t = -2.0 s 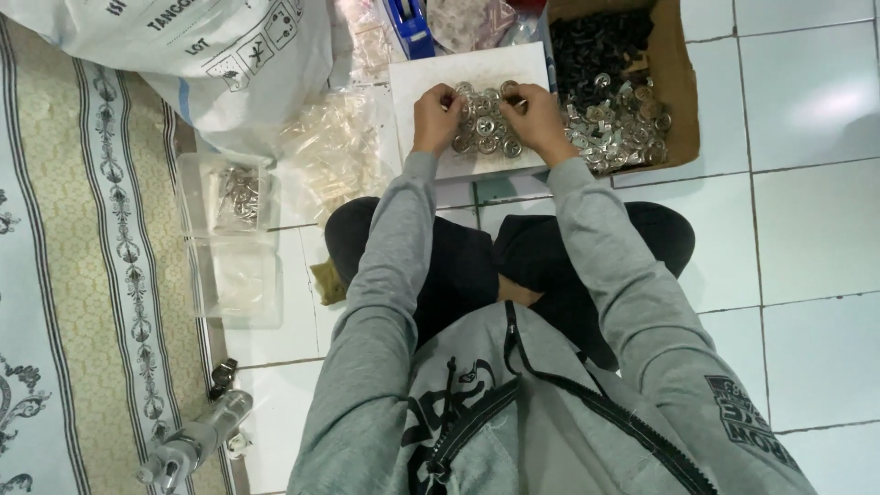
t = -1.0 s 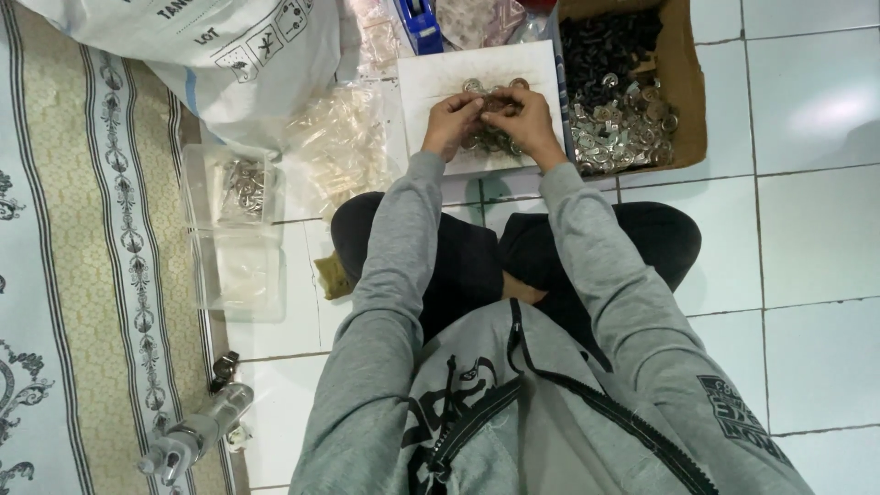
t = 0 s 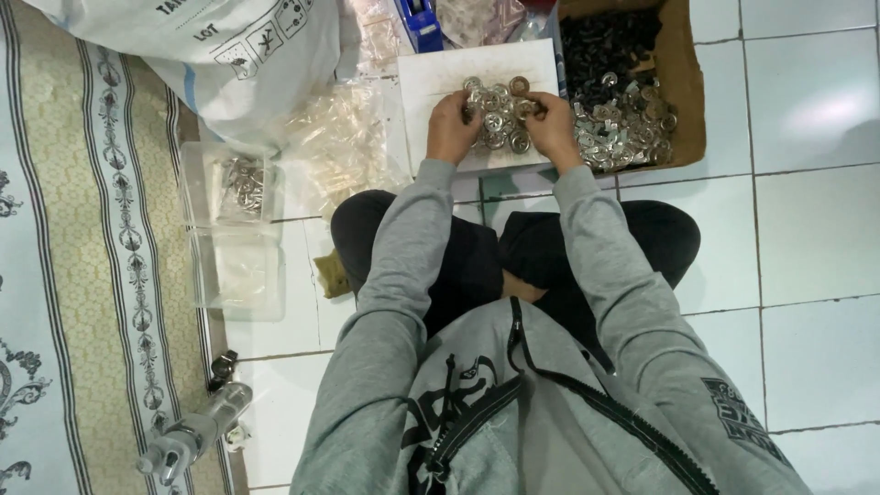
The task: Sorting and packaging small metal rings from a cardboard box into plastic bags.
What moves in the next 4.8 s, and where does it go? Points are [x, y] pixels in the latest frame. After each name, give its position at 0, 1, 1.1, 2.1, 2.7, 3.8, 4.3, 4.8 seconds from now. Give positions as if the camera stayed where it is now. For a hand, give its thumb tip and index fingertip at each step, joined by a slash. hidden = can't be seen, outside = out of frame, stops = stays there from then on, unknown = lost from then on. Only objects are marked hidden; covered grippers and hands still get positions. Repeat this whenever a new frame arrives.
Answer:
small clear plastic bag: hidden hidden hidden hidden [324, 132] [418, 102] [473, 114] [512, 154]
left hand: [478, 115]/[469, 91] [446, 117]/[439, 106] [426, 113]/[415, 103] [308, 146]/[308, 144] [307, 134]/[310, 134] [379, 90]/[378, 92] [409, 86]/[409, 87] [530, 170]/[506, 143]
right hand: [530, 118]/[524, 97] [570, 134]/[571, 126] [571, 135]/[570, 128] [550, 132]/[549, 125] [342, 129]/[301, 102] [460, 99]/[456, 96] [538, 125]/[534, 121] [520, 135]/[528, 146]

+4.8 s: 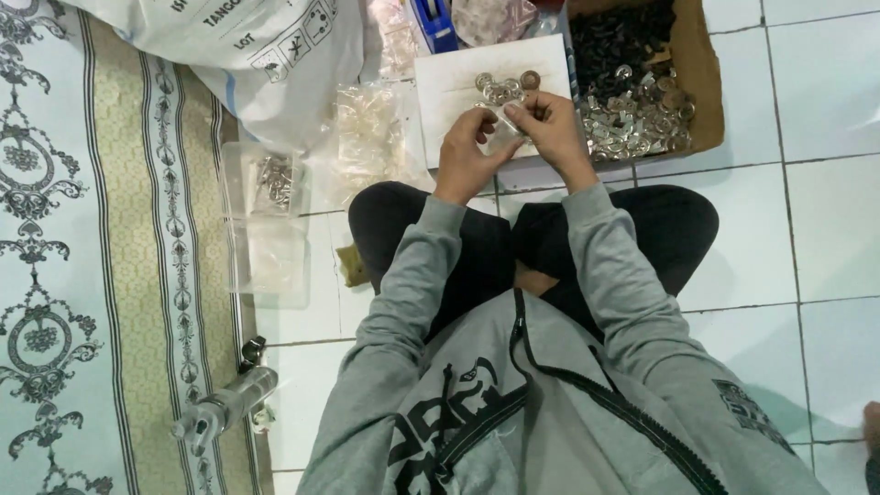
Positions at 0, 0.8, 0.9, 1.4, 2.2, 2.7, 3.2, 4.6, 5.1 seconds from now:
small clear plastic bag: [500, 129] [497, 142] [500, 142] [506, 161] [501, 153] [508, 156] [507, 147] [492, 150] [458, 138]
left hand: [517, 143]/[494, 118] [488, 154]/[487, 143] [496, 158]/[497, 148] [496, 139]/[496, 153] [492, 157]/[491, 153] [508, 147]/[505, 149] [493, 166]/[486, 136] [483, 153]/[482, 138] [444, 133]/[441, 122]
right hand: [509, 112]/[518, 122] [506, 135]/[504, 138] [517, 130]/[516, 132] [523, 135]/[513, 150] [513, 163]/[514, 151] [534, 137]/[519, 144] [530, 145]/[534, 118] [512, 180]/[495, 171] [540, 154]/[527, 123]

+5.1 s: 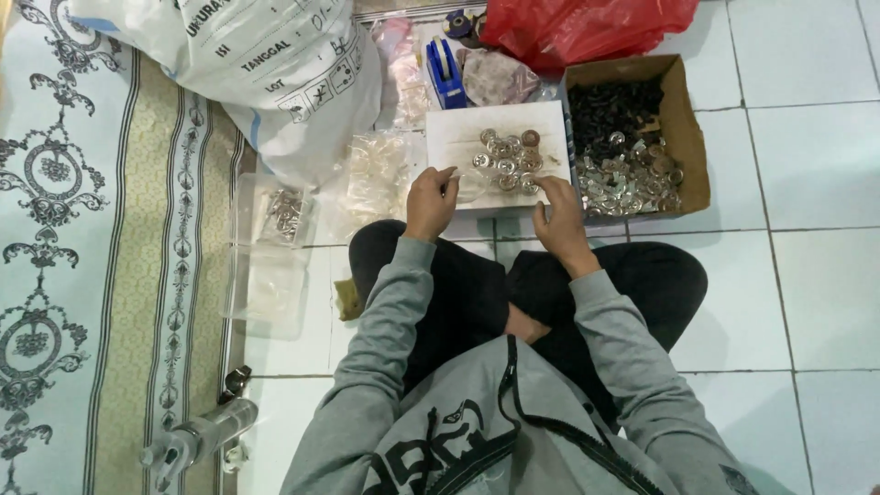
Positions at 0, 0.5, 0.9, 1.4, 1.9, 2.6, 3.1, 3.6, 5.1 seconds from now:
small clear plastic bag: [467, 186] [457, 182] [454, 182] [455, 178] [467, 170] [472, 168] [475, 166] [473, 169] [460, 165]
silver metal ring: [528, 182] [527, 185] [526, 184] [529, 180] [532, 180] [527, 182] [491, 145] hidden hidden
left hand: [455, 179]/[453, 170] [442, 178]/[442, 169] [441, 181]/[440, 170] [438, 178]/[439, 166] [451, 166]/[451, 157] [457, 167]/[455, 154] [461, 153]/[459, 149] [459, 150]/[460, 147] [440, 153]/[441, 147]
right hand: [541, 206]/[530, 178] [526, 201]/[534, 178] [527, 201]/[538, 178] [523, 190]/[537, 178] [523, 190]/[531, 177] [527, 182]/[530, 177] [497, 147]/[497, 140] [488, 158]/[477, 146] [514, 173]/[519, 167]

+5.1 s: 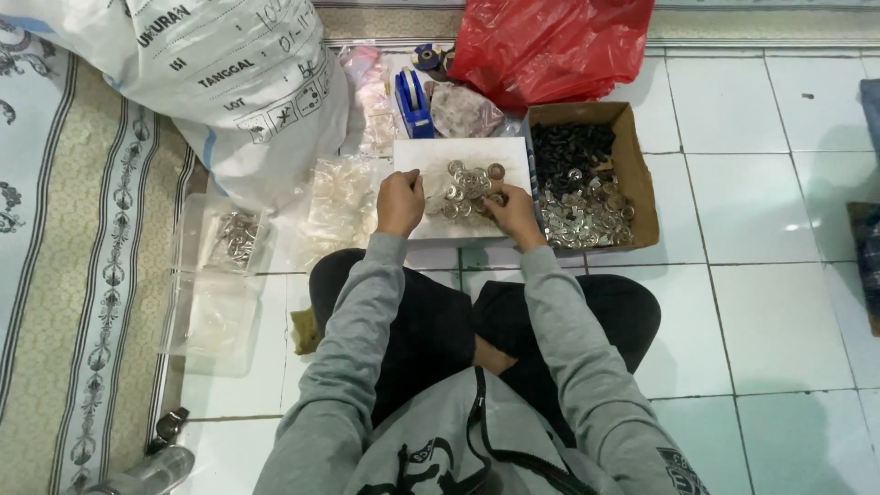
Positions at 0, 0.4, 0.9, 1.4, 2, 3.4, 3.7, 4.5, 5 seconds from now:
silver metal ring: [484, 203] [500, 175] [437, 181] hidden hidden hidden hidden hidden hidden
silver metal ring: hidden hidden hidden [483, 208] [480, 201] [452, 177] hidden hidden hidden
right hand: [484, 204]/[489, 198] [492, 174]/[494, 171] [437, 183]/[434, 178] [493, 193]/[494, 188] [474, 200]/[490, 190] [446, 184]/[450, 177] [451, 180]/[453, 172] [473, 204]/[480, 188] [473, 202]/[478, 192]

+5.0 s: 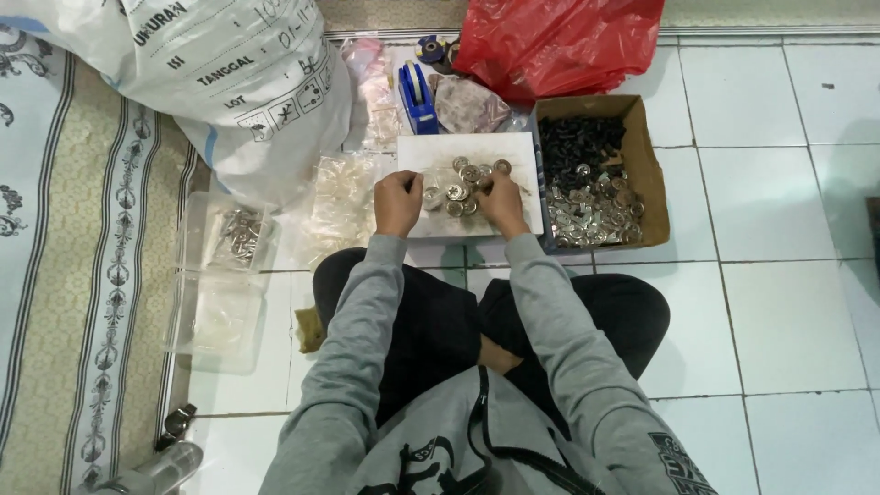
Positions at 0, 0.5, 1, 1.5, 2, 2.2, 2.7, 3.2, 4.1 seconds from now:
silver metal ring: [483, 183] [445, 175] hidden hidden hidden hidden hidden hidden hidden
silver metal ring: hidden hidden [469, 199] [462, 193] [469, 177] [458, 161] hidden hidden hidden
silver metal ring: hidden hidden hidden hidden hidden hidden hidden [469, 209] [468, 181]
right hand: [477, 197]/[483, 187] [434, 187]/[436, 173] [488, 192]/[487, 185] [452, 194]/[473, 187] [460, 183]/[469, 179] [459, 161]/[465, 155] [443, 181]/[445, 165] [480, 173]/[480, 167] [467, 191]/[472, 177]

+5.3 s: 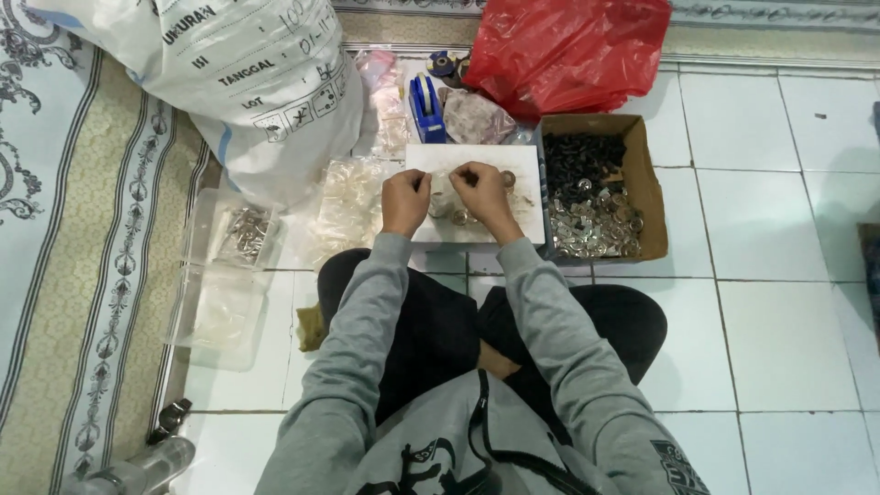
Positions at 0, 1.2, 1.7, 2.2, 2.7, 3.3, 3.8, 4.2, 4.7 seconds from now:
silver metal ring: hidden [478, 200] [480, 200] [480, 198] [484, 195] [466, 174] [453, 186] [449, 192] [441, 210]
right hand: [453, 178]/[453, 175] [467, 210]/[479, 192] [467, 212]/[482, 201] [471, 212]/[478, 202] [476, 213]/[487, 199] [460, 179]/[474, 178] [456, 182]/[462, 174] [457, 175]/[459, 169] [455, 191]/[455, 187]

